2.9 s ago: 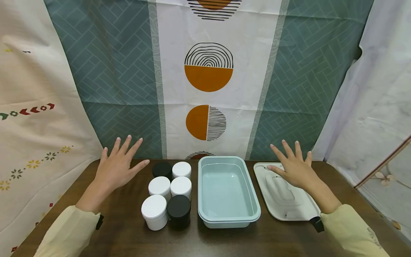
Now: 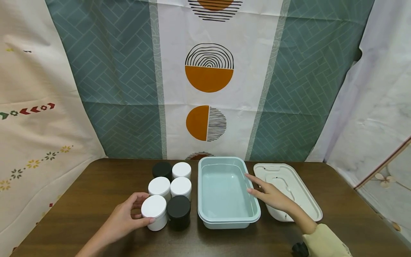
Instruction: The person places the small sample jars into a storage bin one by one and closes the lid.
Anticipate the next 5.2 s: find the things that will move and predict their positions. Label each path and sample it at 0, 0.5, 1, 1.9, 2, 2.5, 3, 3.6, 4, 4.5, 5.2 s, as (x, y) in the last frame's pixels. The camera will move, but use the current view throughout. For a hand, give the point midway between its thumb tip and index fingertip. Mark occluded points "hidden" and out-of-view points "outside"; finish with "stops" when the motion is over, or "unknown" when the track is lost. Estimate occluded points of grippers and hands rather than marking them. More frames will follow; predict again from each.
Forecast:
white jar: (155, 212) (154, 212) (149, 207) (175, 185) (180, 185) (212, 185) (232, 193) (239, 201) (239, 204) stops
left hand: (150, 209) (151, 210) (144, 205) (170, 184) (176, 183) (209, 183) (229, 192) (236, 200) (237, 204) (235, 203) (206, 194)

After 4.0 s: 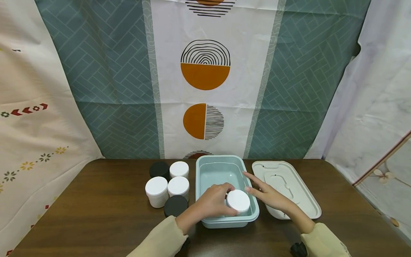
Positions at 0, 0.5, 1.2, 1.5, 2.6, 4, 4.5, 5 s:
black jar: (176, 208) (176, 208) (176, 208) (176, 208) (175, 213) (190, 187) (210, 188) (216, 199)
left hand: (235, 203) (233, 202) (203, 194) (187, 196) (174, 209) (187, 182) (207, 184) (214, 196)

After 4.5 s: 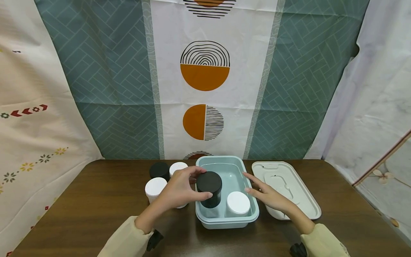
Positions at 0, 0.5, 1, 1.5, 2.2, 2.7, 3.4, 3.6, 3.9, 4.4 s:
black jar: (209, 188) (215, 199) (215, 203) stops
left hand: (207, 184) (214, 196) (214, 202) (213, 204) (210, 203) (181, 192) (153, 188) (153, 188) (153, 189) (146, 181)
right hand: (244, 182) (243, 182) (243, 182) (243, 182) (241, 175) (240, 171) stops

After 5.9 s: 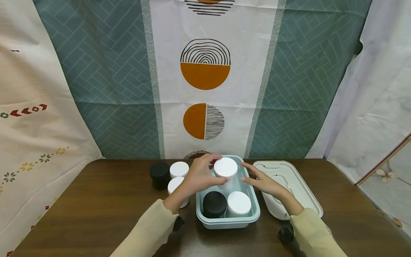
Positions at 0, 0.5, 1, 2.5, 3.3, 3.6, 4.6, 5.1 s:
white jar: (225, 172) (232, 178) (231, 182) (234, 184) stops
white jar: (178, 191) (178, 191) (178, 191) (178, 191) (178, 192) (178, 193) (189, 172) (209, 170)
left hand: (223, 169) (230, 177) (230, 182) (188, 180) (177, 188) (176, 188) (186, 167) (207, 167)

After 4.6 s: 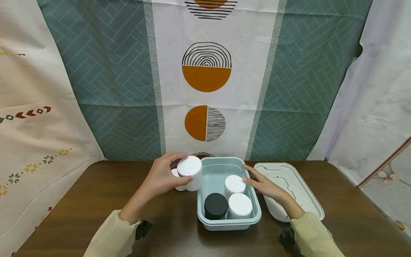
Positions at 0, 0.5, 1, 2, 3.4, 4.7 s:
white jar: (190, 172) (210, 171) (215, 180) (214, 185) stops
black jar: (161, 174) (161, 174) (161, 174) (161, 174) (161, 177) (158, 159)
left hand: (188, 168) (209, 168) (213, 178) (212, 184) (158, 169) (155, 153)

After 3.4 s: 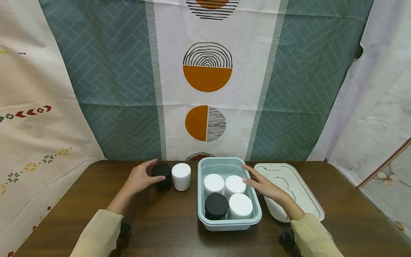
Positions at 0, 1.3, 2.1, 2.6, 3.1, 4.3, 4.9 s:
black jar: (162, 176) (159, 158) (208, 150) (226, 161) (230, 168) (233, 169) (233, 170)
left hand: (158, 168) (156, 153) (206, 145) (224, 156) (229, 165) (226, 168) (203, 163)

